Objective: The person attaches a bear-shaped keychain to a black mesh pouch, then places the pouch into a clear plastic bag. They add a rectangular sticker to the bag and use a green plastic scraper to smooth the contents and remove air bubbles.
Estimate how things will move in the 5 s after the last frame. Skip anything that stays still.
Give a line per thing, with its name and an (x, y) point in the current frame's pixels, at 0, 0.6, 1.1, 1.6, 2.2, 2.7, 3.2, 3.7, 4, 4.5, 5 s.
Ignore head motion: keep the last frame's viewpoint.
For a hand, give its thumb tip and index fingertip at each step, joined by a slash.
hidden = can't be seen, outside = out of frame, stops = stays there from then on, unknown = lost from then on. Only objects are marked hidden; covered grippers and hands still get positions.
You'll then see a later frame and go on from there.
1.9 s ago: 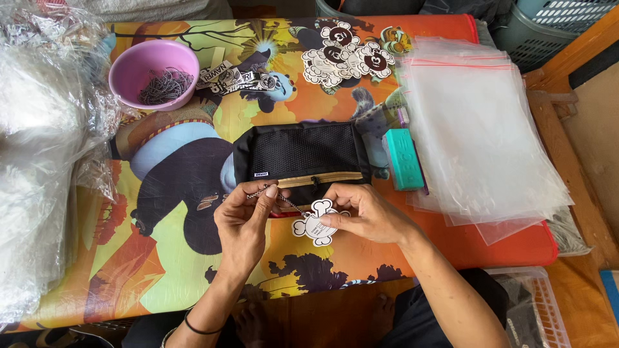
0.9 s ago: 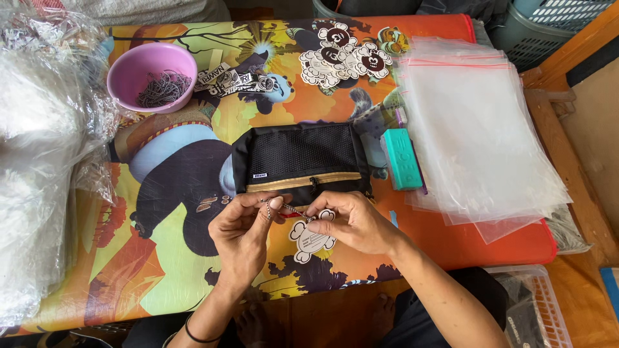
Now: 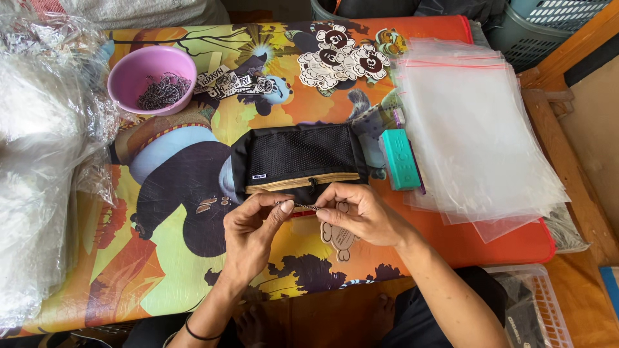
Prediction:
brown and white bear-shaped keychain tag with ball chain: (340, 232) (322, 176) (326, 181) (322, 181) (333, 162) (331, 167) (331, 167) (329, 167) stops
left hand: (290, 204)/(293, 200) (312, 211)/(312, 204) (308, 213)/(303, 197) (320, 226)/(317, 206) (307, 206)/(310, 201) (306, 207)/(301, 192) (307, 207)/(304, 190) (311, 202)/(306, 186) (313, 199)/(311, 187) (297, 186)/(298, 180) (308, 201)/(305, 190)
right hand: (321, 216)/(318, 215) (336, 180)/(334, 189) (343, 203)/(332, 186) (325, 195)/(325, 157) (341, 163)/(355, 136) (323, 194)/(321, 193) (316, 199)/(314, 197) (333, 176)/(333, 173) (338, 171)/(336, 167) (323, 190)/(320, 187) (323, 191)/(322, 191)

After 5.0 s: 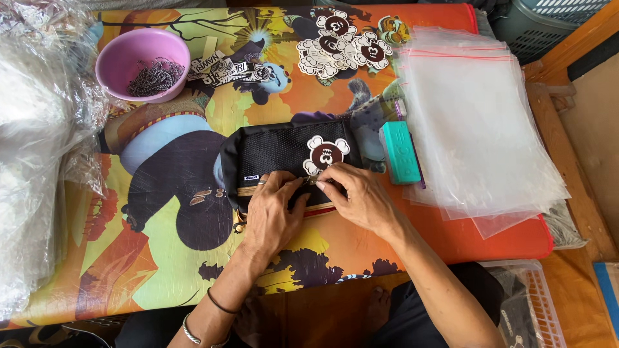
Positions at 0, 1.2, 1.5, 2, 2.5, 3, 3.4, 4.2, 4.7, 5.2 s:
left hand: (305, 194)/(302, 183) (303, 193)/(303, 181) (298, 186)/(303, 181) (282, 170)/(282, 167) (298, 193)/(301, 182) (298, 187)/(301, 181) (301, 186)/(301, 181) (303, 197)/(300, 182) (292, 180)/(291, 180) (288, 181)/(298, 180)

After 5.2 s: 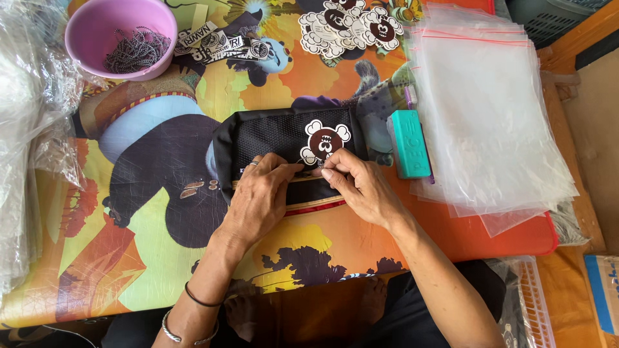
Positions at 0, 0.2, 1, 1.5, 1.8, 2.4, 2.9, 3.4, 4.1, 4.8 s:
right hand: (326, 172)/(324, 173) (327, 172)/(325, 173) (326, 171)/(324, 172) (320, 178)/(314, 180) (322, 181)/(313, 184) (326, 180)/(314, 183) (324, 180)/(312, 182) (321, 181)/(311, 182) (326, 181)/(316, 182) (326, 180)/(317, 183)

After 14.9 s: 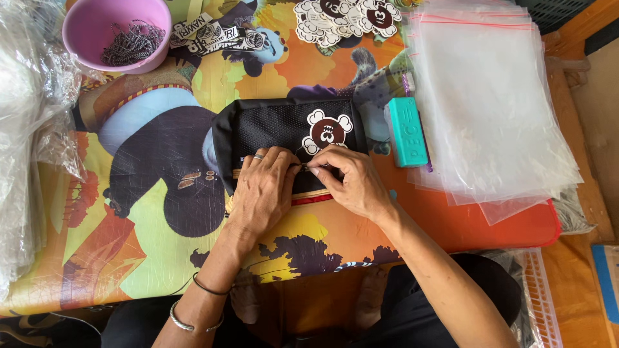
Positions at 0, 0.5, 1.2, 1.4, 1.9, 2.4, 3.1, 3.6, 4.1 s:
left hand: (298, 167)/(296, 168) (298, 165)/(296, 167) (299, 164)/(297, 166) (299, 165)/(296, 167) (299, 166)/(296, 167) (298, 166)/(297, 167) (332, 191)/(324, 179) (312, 197)/(330, 170) (310, 178)/(313, 166)
right hand: (313, 168)/(310, 169) (312, 171)/(310, 163) (312, 168)/(312, 158) (311, 168)/(310, 160) (310, 169)/(309, 160) (313, 169)/(306, 169) (321, 177)/(318, 134) (338, 189)/(326, 119) (324, 168)/(328, 111)

